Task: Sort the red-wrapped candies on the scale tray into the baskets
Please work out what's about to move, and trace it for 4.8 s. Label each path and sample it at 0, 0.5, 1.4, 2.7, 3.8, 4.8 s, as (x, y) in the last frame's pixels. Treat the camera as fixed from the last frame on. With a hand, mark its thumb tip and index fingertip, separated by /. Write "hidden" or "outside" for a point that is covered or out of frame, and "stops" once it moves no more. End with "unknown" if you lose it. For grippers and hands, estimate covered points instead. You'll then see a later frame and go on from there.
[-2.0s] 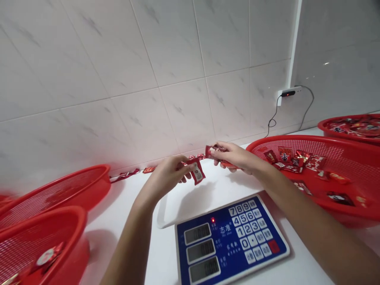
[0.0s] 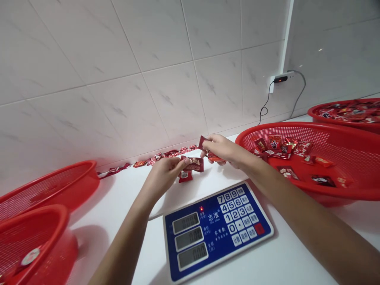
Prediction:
dark red candy: (193, 164) (202, 173) stops
red and white patterned candy: (204, 144) (186, 156) (184, 155) hidden (182, 171) (182, 171)
orange-red candy: (215, 158) (213, 168) (215, 161) (189, 162) (191, 158) (204, 165)
left hand: (189, 157)/(183, 175) (194, 155)/(192, 158) (176, 156)/(181, 159) (190, 165)/(189, 164) (190, 158)/(190, 158) (191, 154)/(190, 160)
right hand: (198, 148)/(201, 150) (179, 147)/(190, 162) (187, 152)/(193, 162) (180, 149)/(186, 157) (191, 159)/(197, 164) (188, 154)/(181, 140)

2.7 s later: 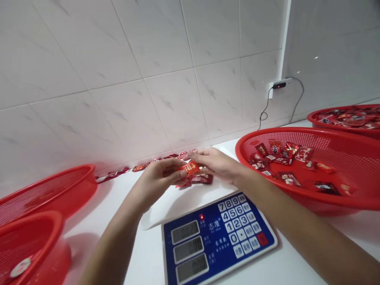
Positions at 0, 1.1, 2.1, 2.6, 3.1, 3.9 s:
orange-red candy: (190, 168) (192, 164) (205, 171) stops
red and gold candy with white circle: hidden hidden (194, 154) (194, 157) (193, 162) (194, 176)
left hand: (191, 171)/(190, 170) (191, 164)/(190, 164) (192, 161)/(191, 166) (190, 160)/(189, 167) (191, 159)/(188, 165) (190, 175)/(183, 192)
right hand: (181, 155)/(186, 163) (192, 165)/(198, 170) (188, 160)/(182, 146) (185, 163)/(191, 164) (187, 158)/(187, 152) (196, 168)/(188, 165)

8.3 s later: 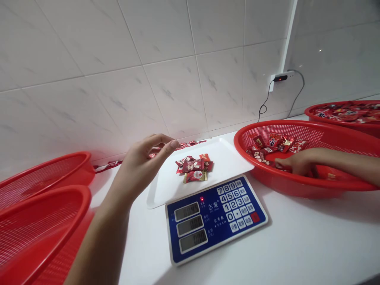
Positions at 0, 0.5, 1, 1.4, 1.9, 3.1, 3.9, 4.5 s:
red, black and white candy: hidden hidden (271, 123) (195, 138) (189, 152) (184, 165) stops
orange-red candy: hidden hidden hidden hidden (221, 153) (213, 150) (192, 159) (192, 159)
left hand: (179, 141)/(179, 151) (184, 144)/(182, 153) (179, 141)/(180, 150) (189, 147)/(185, 148) (186, 156)/(182, 161) (187, 149)/(186, 153) (180, 144)/(177, 147) (180, 145)/(178, 148)

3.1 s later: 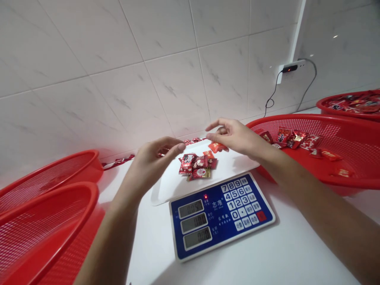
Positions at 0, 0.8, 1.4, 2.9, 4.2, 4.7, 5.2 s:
red and gold candy with white circle: (200, 173) (200, 173) (200, 173) (204, 164) hidden hidden hidden
orange-red candy: (216, 147) (195, 157) (195, 157) (201, 162) hidden hidden hidden
left hand: (190, 146)/(188, 150) (182, 141)/(179, 144) (182, 142)/(180, 145) (212, 165)/(212, 162) unknown
right hand: (203, 137)/(205, 133) (206, 125)/(212, 118) (205, 129)/(210, 122) (206, 130)/(211, 124) (236, 135)/(233, 129) (299, 165)/(280, 145) (260, 155)/(263, 131)

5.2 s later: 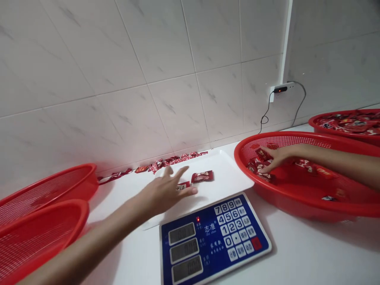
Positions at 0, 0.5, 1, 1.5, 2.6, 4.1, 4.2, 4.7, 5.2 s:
dark red candy: (202, 177) (188, 183) hidden hidden hidden hidden hidden hidden hidden
dark red candy with pale print: hidden hidden (257, 161) (212, 133) (186, 158) (191, 170) (189, 169) (190, 179) (190, 179)
small orange-red candy: hidden hidden hidden (204, 137) (171, 163) (171, 175) (168, 174) (163, 173) (172, 177)
red candy with gold patch: hidden hidden hidden hidden hidden hidden hidden (211, 143) (198, 156)
shiny red candy: hidden hidden hidden (234, 150) (209, 171) (212, 177) (214, 173) (216, 167) (209, 182)
left hand: (199, 187)/(190, 168) (182, 180)/(182, 184) unknown
right hand: (256, 173)/(260, 147) (257, 173)/(256, 160) (261, 162)/(260, 160) (215, 144)/(215, 142) (195, 156)/(194, 159) (196, 167)/(198, 171) (198, 165)/(198, 167) (204, 153)/(199, 151) (189, 170)/(189, 172)

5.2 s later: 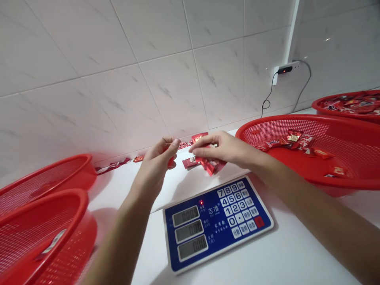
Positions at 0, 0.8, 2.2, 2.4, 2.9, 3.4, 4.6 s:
small orange-red candy: (172, 162) (188, 151) (184, 175) (184, 175) (184, 175) (184, 175) hidden
red candy with gold patch: (199, 139) (203, 139) (198, 154) (196, 158) (192, 151) (188, 155) hidden
shiny red candy: (212, 165) (215, 165) (220, 161) (217, 165) (216, 160) (216, 163) (199, 152)
left hand: (184, 140)/(181, 145) (194, 153)/(191, 153) (184, 148)/(185, 150) (198, 159)/(194, 169) (193, 154)/(188, 161) (189, 149)/(186, 149) (214, 156)/(208, 144)
right hand: (190, 154)/(189, 156) (197, 156)/(196, 155) (199, 155)/(194, 148) (198, 160)/(194, 153) (199, 150)/(197, 145) (195, 151)/(191, 151) (196, 127)/(196, 134)

